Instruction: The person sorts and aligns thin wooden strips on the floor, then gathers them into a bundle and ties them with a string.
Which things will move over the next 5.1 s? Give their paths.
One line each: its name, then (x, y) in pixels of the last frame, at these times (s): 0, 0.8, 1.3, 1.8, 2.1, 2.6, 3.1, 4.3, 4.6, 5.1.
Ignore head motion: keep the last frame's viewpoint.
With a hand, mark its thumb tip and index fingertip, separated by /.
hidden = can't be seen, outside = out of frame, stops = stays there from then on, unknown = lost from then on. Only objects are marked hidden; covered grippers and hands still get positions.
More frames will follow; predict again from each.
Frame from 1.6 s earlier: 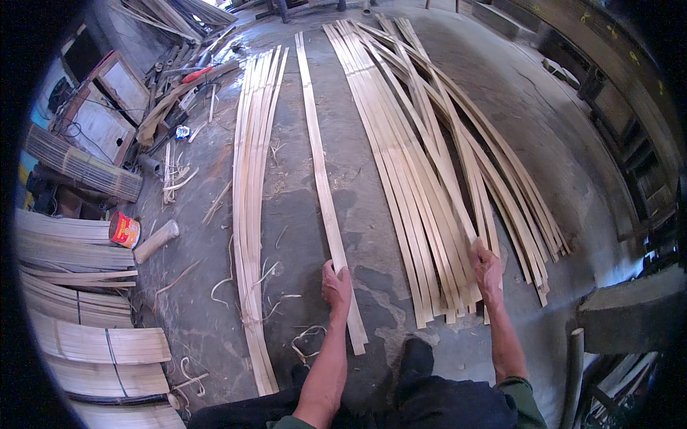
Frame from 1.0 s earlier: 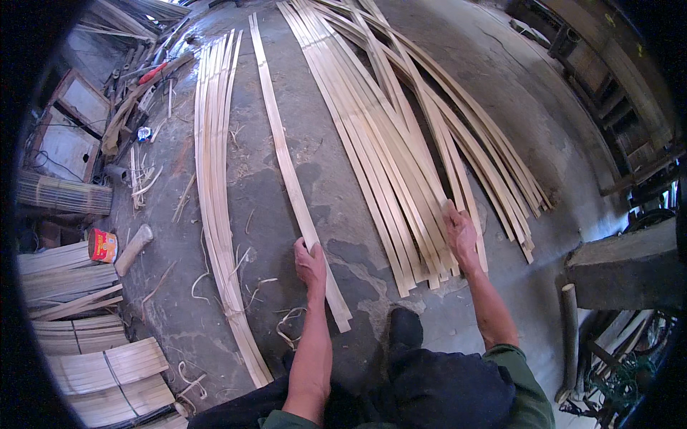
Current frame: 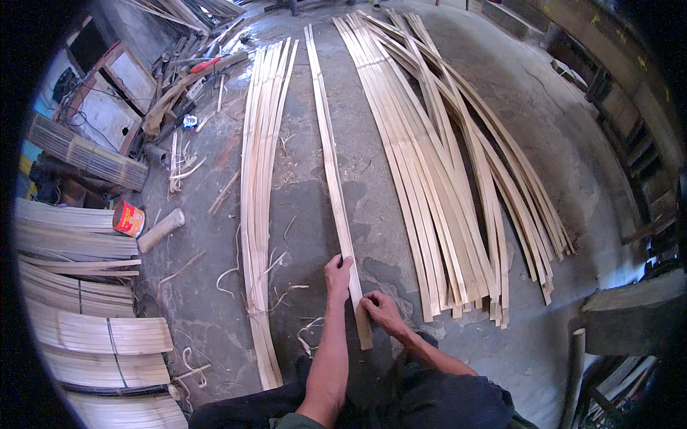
thin bamboo strip: (330, 163) (333, 161) (334, 161) (332, 162) (334, 163) (333, 162) (366, 153) (383, 154) stops
thin bamboo strip: (333, 163) (422, 123) (442, 129) (438, 131) (443, 137) stops
left hand: (351, 258)/(350, 258) (355, 256)/(355, 257) (353, 257)/(352, 258) (352, 258)/(351, 260) (353, 258)/(352, 259) (353, 257)/(351, 258) (393, 245)/(392, 249) (409, 251)/(397, 235) (411, 251)/(399, 233) (414, 253)/(402, 236)
right hand: (364, 299)/(365, 297) (465, 254)/(471, 241) (489, 239)/(493, 228) (487, 246)/(490, 234) (491, 248)/(494, 235) (488, 250)/(490, 236) (398, 304)/(411, 281) (411, 294)/(419, 277) (413, 294)/(422, 276) (418, 295)/(427, 277)

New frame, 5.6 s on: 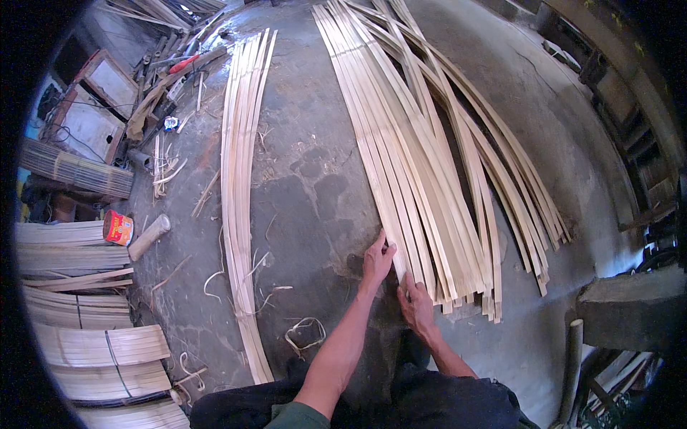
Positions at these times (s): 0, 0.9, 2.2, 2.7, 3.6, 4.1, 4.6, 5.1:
thin bamboo strip: (425, 130) (425, 130) (465, 106) (488, 129) hidden hidden hidden hidden
thin bamboo strip: hidden hidden hidden hidden (429, 139) (430, 122) (459, 112) (485, 112)
left hand: (394, 246)/(384, 227) (399, 246)/(387, 227) (364, 192)/(361, 186) (288, 132)/(282, 120) (272, 161)/(271, 153) (282, 162)/(282, 153) (295, 160)/(295, 151) (299, 159)/(298, 153)
right hand: (401, 291)/(409, 273) (405, 289)/(413, 270) (488, 279)/(500, 263) (520, 250)/(528, 237) (476, 243)/(481, 241) (488, 232)/(494, 230) (521, 263)/(528, 259) (515, 284)/(523, 273)

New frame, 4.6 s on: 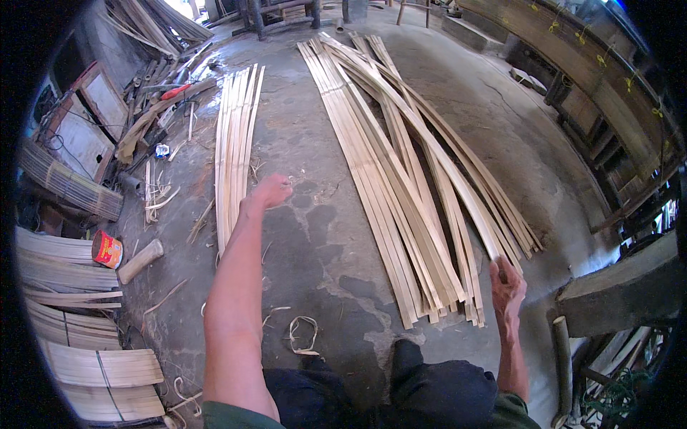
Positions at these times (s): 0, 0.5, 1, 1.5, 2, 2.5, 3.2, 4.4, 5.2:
thin bamboo strip: (432, 145) (453, 143) (440, 155) (437, 171) hidden hidden hidden hidden hidden
thin bamboo strip: hidden hidden hidden (408, 180) (404, 160) (446, 141) (459, 137) (446, 131) hidden
thin bamboo strip: hidden hidden hidden hidden hidden hidden (383, 173) (400, 155) (413, 145)
left hand: (289, 191)/(287, 183) (292, 190)/(289, 184) (284, 193)/(282, 186) (282, 192)/(281, 185) (286, 195)/(285, 187) (292, 193)/(291, 185) (240, 218)/(235, 213) (267, 203)/(266, 196) (271, 199)/(269, 191)
right hand: (495, 266)/(501, 262) (492, 287)/(498, 277) (477, 268)/(484, 262) (463, 272)/(467, 261) (460, 261)/(464, 263) (492, 249)/(500, 245) (523, 208)/(527, 205) (460, 258)/(464, 261) (454, 258)/(459, 251)

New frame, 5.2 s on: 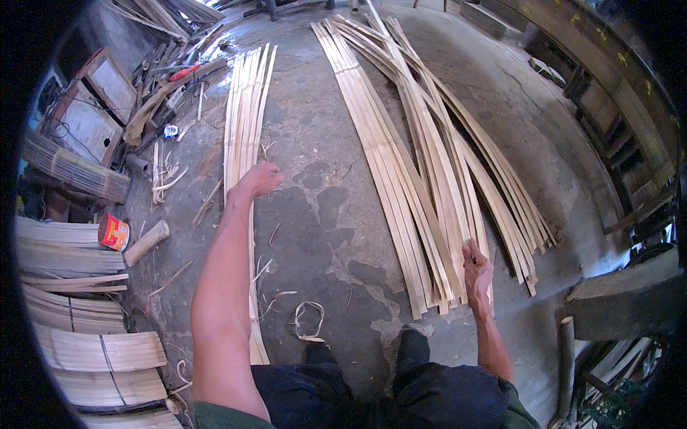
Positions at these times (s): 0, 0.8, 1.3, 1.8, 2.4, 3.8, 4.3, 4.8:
thin bamboo strip: (429, 129) (427, 147) hidden hidden hidden hidden hidden hidden
thin bamboo strip: (398, 150) (399, 152) (444, 132) (465, 136) (470, 145) (473, 135) hidden hidden
thin bamboo strip: hidden hidden (391, 153) (391, 153) (391, 153) (394, 152) (449, 121) (451, 136)
right hand: (467, 248)/(472, 241) (448, 265)/(452, 258) (479, 247)/(487, 240) (516, 231)/(524, 223) (526, 231)/(533, 223) (440, 260)/(445, 255) (479, 247)/(485, 236) (482, 254)/(485, 246)

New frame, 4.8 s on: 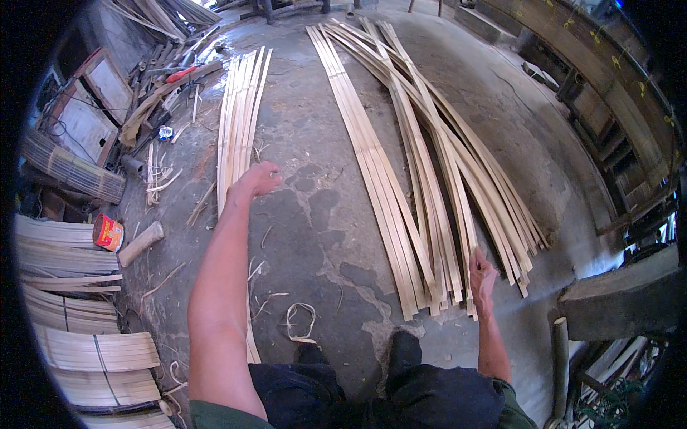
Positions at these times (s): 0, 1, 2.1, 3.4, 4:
thin bamboo strip: (381, 156) (395, 147) (482, 121) (470, 129) hidden
thin bamboo strip: (374, 156) (374, 156) (374, 156) (376, 153) (410, 125)
right hand: (474, 256)/(478, 248) (448, 256)/(454, 251) (541, 193)/(545, 188) (413, 264)/(415, 255) (436, 249)/(447, 235)

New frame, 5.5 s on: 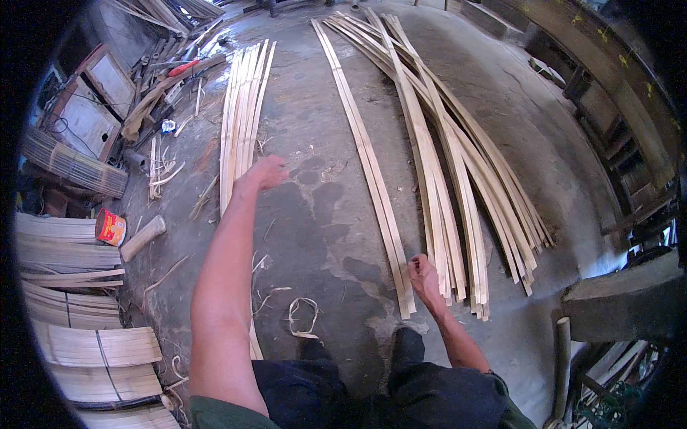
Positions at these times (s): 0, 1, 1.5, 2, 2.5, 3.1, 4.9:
thin bamboo strip: (363, 152) (363, 152) (363, 152) (366, 152) (444, 115) (449, 122) hidden
thin bamboo strip: (370, 151) (466, 138) (472, 142) (468, 143) hidden hidden hidden
left hand: (285, 174)/(285, 165) (294, 176)/(294, 167) (295, 176)/(294, 167) (300, 174)/(298, 164) (288, 175)/(289, 165) (288, 173)/(289, 166) (269, 335)/(251, 331)
right hand: (413, 262)/(415, 259) (508, 228)/(515, 221) (521, 233)/(526, 226) (393, 276)/(404, 257) (454, 243)/(463, 228) (470, 242)/(478, 230) (334, 326)/(333, 324)

